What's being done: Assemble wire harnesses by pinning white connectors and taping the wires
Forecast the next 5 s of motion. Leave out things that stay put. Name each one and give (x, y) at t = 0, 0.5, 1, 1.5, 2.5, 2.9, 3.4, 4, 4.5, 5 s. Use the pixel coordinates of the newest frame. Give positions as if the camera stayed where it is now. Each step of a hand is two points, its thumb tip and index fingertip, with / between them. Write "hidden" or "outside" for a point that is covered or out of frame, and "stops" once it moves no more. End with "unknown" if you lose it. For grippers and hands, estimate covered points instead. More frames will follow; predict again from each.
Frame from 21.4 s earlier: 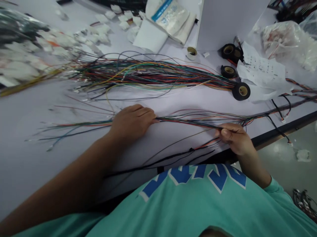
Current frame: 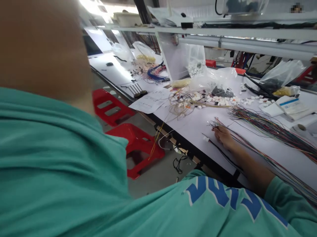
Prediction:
multicolored wire harness: (253, 149) (258, 155) (262, 164) (305, 178) (291, 169) (292, 168) (291, 169) (292, 173) (294, 175) (293, 172)
white connector with short white wires: hidden hidden outside (246, 132) (247, 142) (246, 143) (246, 145) stops
right hand: (212, 128)/(213, 131) (211, 128)/(212, 130) (230, 134)/(230, 132) (256, 147)/(256, 149) (257, 156)/(254, 156) (259, 156)/(252, 155) (256, 155)/(249, 156) (252, 152)/(252, 157) (262, 146)/(255, 145) (252, 150)/(250, 151)

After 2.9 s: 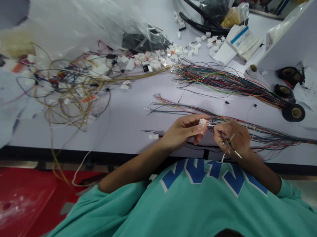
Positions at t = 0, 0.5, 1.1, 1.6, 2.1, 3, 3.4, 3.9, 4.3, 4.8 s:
white connector with short white wires: (203, 124) (205, 127) (205, 126) (210, 125) (207, 126) (207, 126) (207, 127) (206, 127) (208, 128) (205, 124)
left hand: (207, 128)/(211, 121) (209, 131)/(212, 125) (212, 130)/(213, 123) (209, 129)/(208, 127) (211, 126)/(206, 133) (213, 132)/(210, 121) (214, 133)/(209, 124) (214, 133)/(209, 124) (216, 134)/(211, 124) (207, 125)/(206, 122)
right hand: (222, 131)/(214, 135) (219, 130)/(211, 137) (214, 128)/(216, 134) (223, 117)/(215, 116) (213, 128)/(211, 129) (219, 126)/(221, 133) (214, 126)/(220, 133) (212, 126)/(216, 133) (217, 128)/(219, 134) (214, 124)/(210, 126)

